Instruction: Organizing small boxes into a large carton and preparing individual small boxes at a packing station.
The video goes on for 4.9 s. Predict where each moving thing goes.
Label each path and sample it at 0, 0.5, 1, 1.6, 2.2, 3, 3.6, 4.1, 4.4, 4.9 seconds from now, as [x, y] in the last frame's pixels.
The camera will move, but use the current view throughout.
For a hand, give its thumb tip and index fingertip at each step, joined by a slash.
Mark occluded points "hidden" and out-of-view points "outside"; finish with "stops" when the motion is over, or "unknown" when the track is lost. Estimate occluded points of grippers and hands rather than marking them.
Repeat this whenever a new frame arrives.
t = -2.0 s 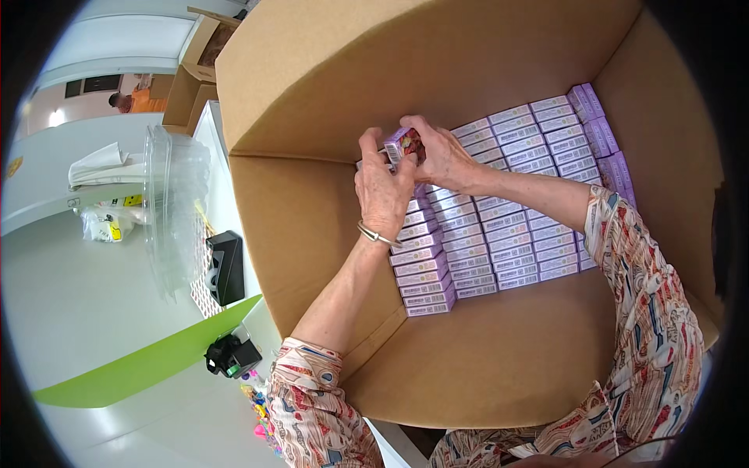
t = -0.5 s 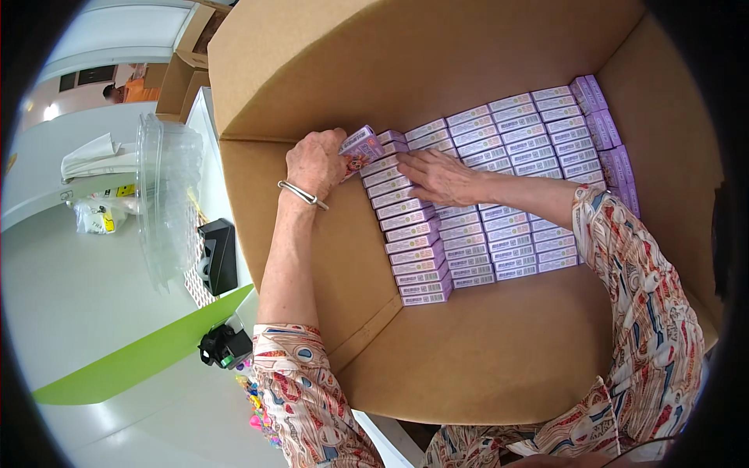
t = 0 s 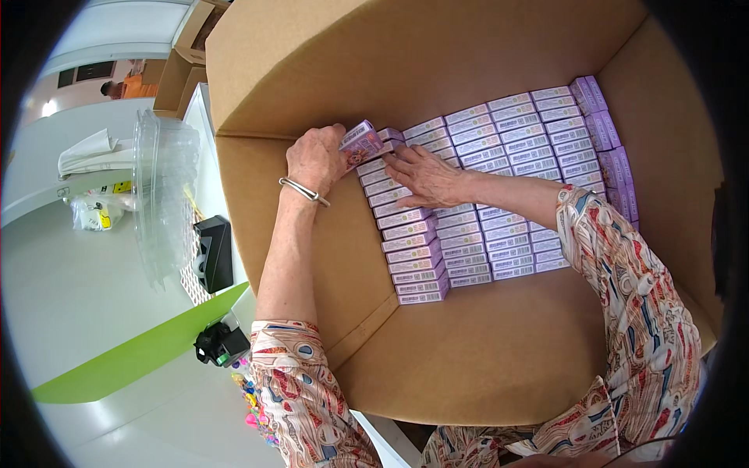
large cardboard carton: [470, 211] [470, 211] [470, 211] [470, 211] [470, 211] [445, 239] [420, 257] [458, 228] [451, 341] outside
small purple box: [359, 143] [378, 149] [381, 154] [380, 151] [370, 160] [370, 160] [370, 160] hidden hidden hidden
left hand: [341, 154]/[339, 139] [358, 161]/[355, 150] [362, 166]/[363, 160] [396, 154]/[373, 138] [418, 219]/[385, 190] [279, 284]/[291, 269] [273, 268]/[288, 256] [322, 223]/[328, 217] [247, 297]/[255, 264] outside
right hand: [401, 203]/[390, 166] [410, 211]/[396, 175] [409, 210]/[395, 177] [402, 147]/[406, 127] [391, 142]/[389, 137] [394, 149]/[413, 134] [405, 201]/[426, 173] [363, 273]/[376, 243] [345, 288]/[335, 257] [278, 409]/[238, 384]

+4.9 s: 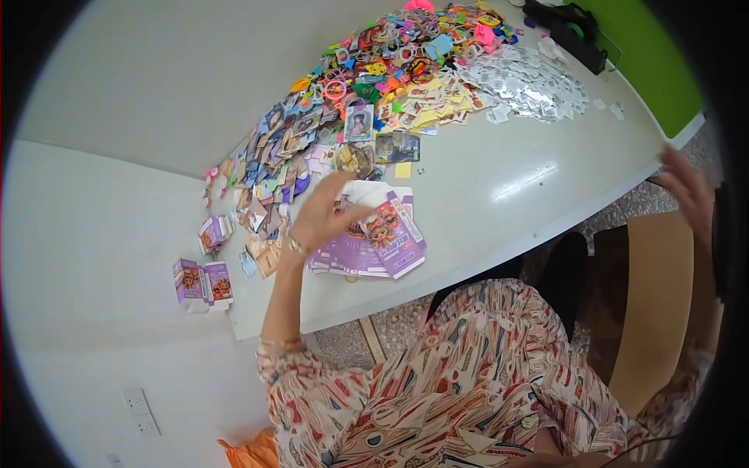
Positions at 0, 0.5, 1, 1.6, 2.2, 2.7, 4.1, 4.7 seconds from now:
small purple box: [387, 232] [386, 229] [476, 210] [504, 258] [496, 246] [505, 239] [502, 241] [515, 206]
left hand: [369, 214]/[355, 174] [382, 221]/[367, 215] [448, 203]/[439, 178] [469, 261]/[481, 195] [469, 251]/[480, 205] [479, 245]/[483, 201] [486, 225]/[488, 207] [442, 171]/[439, 160]
right hand: [672, 176]/[676, 145] [397, 267]/[416, 208] [457, 233]/[482, 194] [484, 260]/[475, 237] [476, 270]/[489, 227] [486, 262]/[502, 229] [485, 261]/[503, 229] [485, 225]/[509, 173]

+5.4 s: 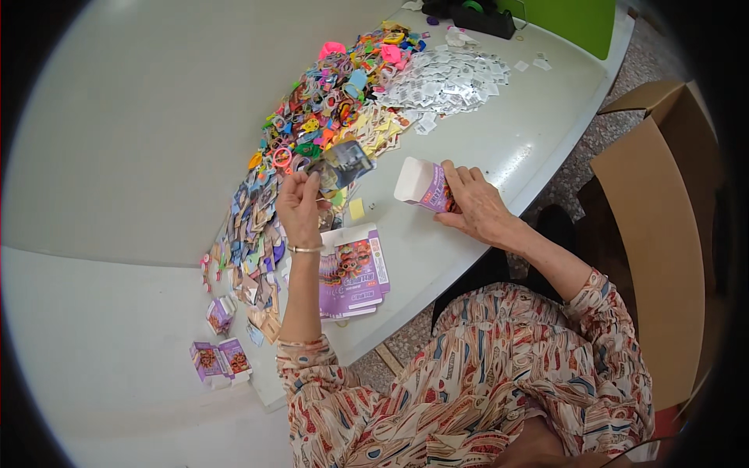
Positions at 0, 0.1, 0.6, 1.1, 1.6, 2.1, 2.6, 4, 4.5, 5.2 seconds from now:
small purple box: [435, 188] [432, 189] [456, 185] [459, 183] [495, 170] [496, 170] [493, 169] [464, 182] [471, 174] [442, 185]
dark trading card: [342, 165] [360, 171] hidden hidden hidden hidden hidden hidden hidden hidden
small yellow paper square: [357, 208] [357, 208] [354, 207] [352, 206] [423, 124] [400, 124] [415, 128] hidden hidden hidden
left hand: [319, 175]/[317, 176] [328, 175]/[327, 176] [372, 191]/[371, 185] [357, 204]/[349, 204] [424, 126]/[416, 125] [404, 128]/[400, 125] [416, 132]/[413, 125] [442, 169]/[445, 162] [406, 157]/[401, 151] [289, 186]/[276, 187]
right hand: [443, 221]/[448, 163] [442, 220]/[445, 163] [468, 215]/[468, 163] [469, 210]/[475, 160] [497, 203]/[513, 155] [496, 204]/[514, 154] [494, 203]/[512, 153] [466, 214]/[479, 165] [463, 204]/[482, 149] [438, 210]/[454, 159]

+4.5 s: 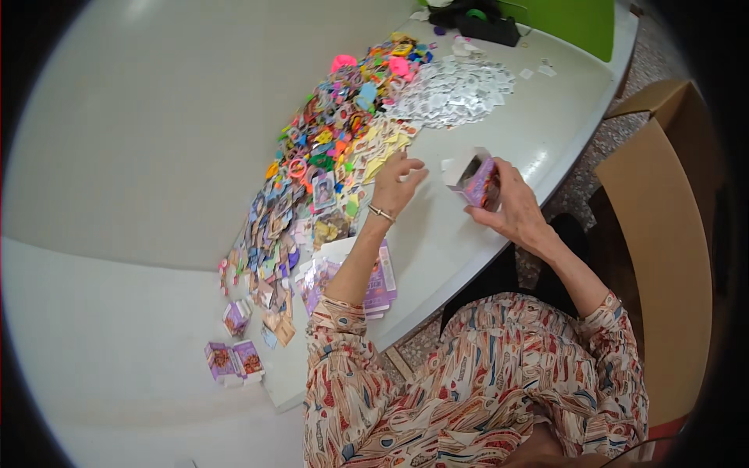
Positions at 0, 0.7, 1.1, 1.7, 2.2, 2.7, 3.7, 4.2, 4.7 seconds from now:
small purple box: [481, 184] [454, 195] [453, 193] [470, 190] [471, 201] [425, 186] [452, 189] [442, 187] [449, 191]
purple character card: [324, 191] [314, 189] [390, 164] [388, 216] stops
dark red cord bracelet: hidden hidden hidden hidden [346, 141] [342, 149] [355, 164] [363, 173] [418, 175]
pink-red loop trinket: hidden hidden hidden hidden hidden hidden [389, 179] [380, 169] [428, 181]
left hand: [419, 168]/[415, 161] [308, 193]/[296, 194] [364, 172]/[359, 156] [336, 135]/[331, 139] [337, 137]/[337, 135] [334, 141]/[340, 137] [383, 180]/[381, 178] [368, 159]/[371, 155] [411, 171]/[410, 168]
right hand: [473, 213]/[492, 159] [450, 219]/[464, 170] [453, 218]/[464, 167] [464, 216]/[479, 164] [464, 227]/[476, 176] [429, 213]/[436, 164] [455, 216]/[462, 164] [450, 218]/[456, 170] [453, 221]/[463, 177]

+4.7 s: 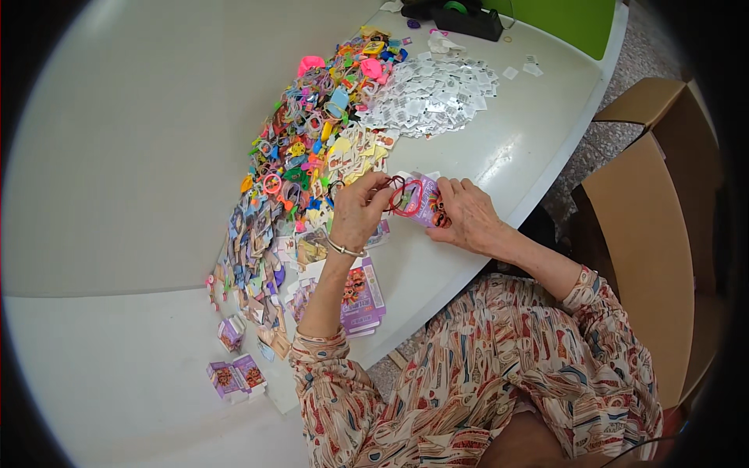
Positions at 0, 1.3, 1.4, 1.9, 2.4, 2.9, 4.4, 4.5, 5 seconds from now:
small purple box: [429, 204] [432, 201] [432, 198] [441, 159] [451, 156] [449, 178] [442, 199] [444, 199] [437, 201]
dark red cord bracelet: [397, 193] [423, 196] [434, 201] [485, 226] [419, 221] [409, 225] stops
small orange toy dinosaur: hidden [392, 189] [392, 189] [395, 190] [395, 190] [371, 182] hidden hidden hidden
left hand: [389, 189]/[388, 184] [402, 184]/[400, 179] [407, 186]/[404, 178] [459, 239]/[453, 221] [403, 220]/[404, 219] [364, 188]/[363, 183] [432, 190]/[433, 183] [435, 189]/[435, 184] [403, 193]/[398, 181]
right hand: [435, 234]/[443, 189] [437, 231]/[446, 181] [437, 230]/[447, 179] [432, 180]/[451, 150] [443, 182]/[462, 142] [449, 204]/[460, 154] [437, 226]/[447, 171] stops

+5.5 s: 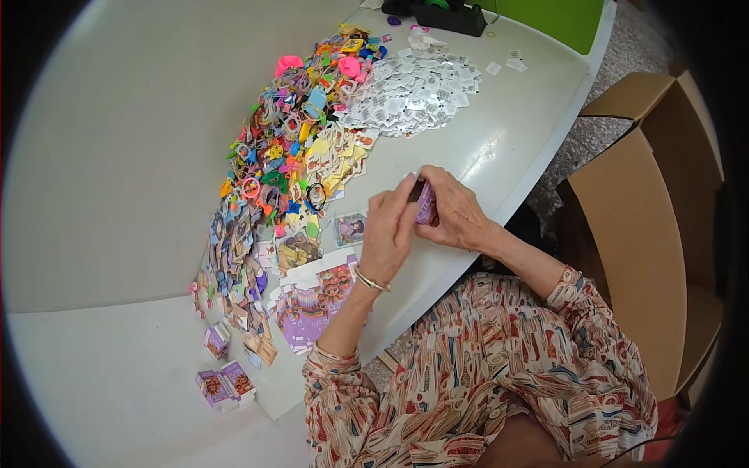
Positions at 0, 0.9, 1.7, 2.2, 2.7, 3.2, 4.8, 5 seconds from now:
small purple box: [425, 204] [430, 205] [440, 204] [472, 145] stops
small purple box: [324, 292] [324, 292] [324, 292] [324, 292] [332, 294] [362, 262] [429, 247] [435, 250]
left hand: [414, 206]/[407, 182] [416, 213]/[413, 187] [426, 210]/[421, 194] [356, 248]/[334, 219] [360, 297]/[341, 263] [377, 230]/[367, 230] [407, 238]/[401, 220] [404, 238]/[408, 227]
right hand: [420, 221]/[421, 169] [427, 228]/[428, 169] [432, 220]/[437, 172] [436, 196]/[441, 140] [403, 290]/[394, 258] [381, 285]/[390, 216] [436, 267]/[438, 230] [432, 256]/[435, 240]

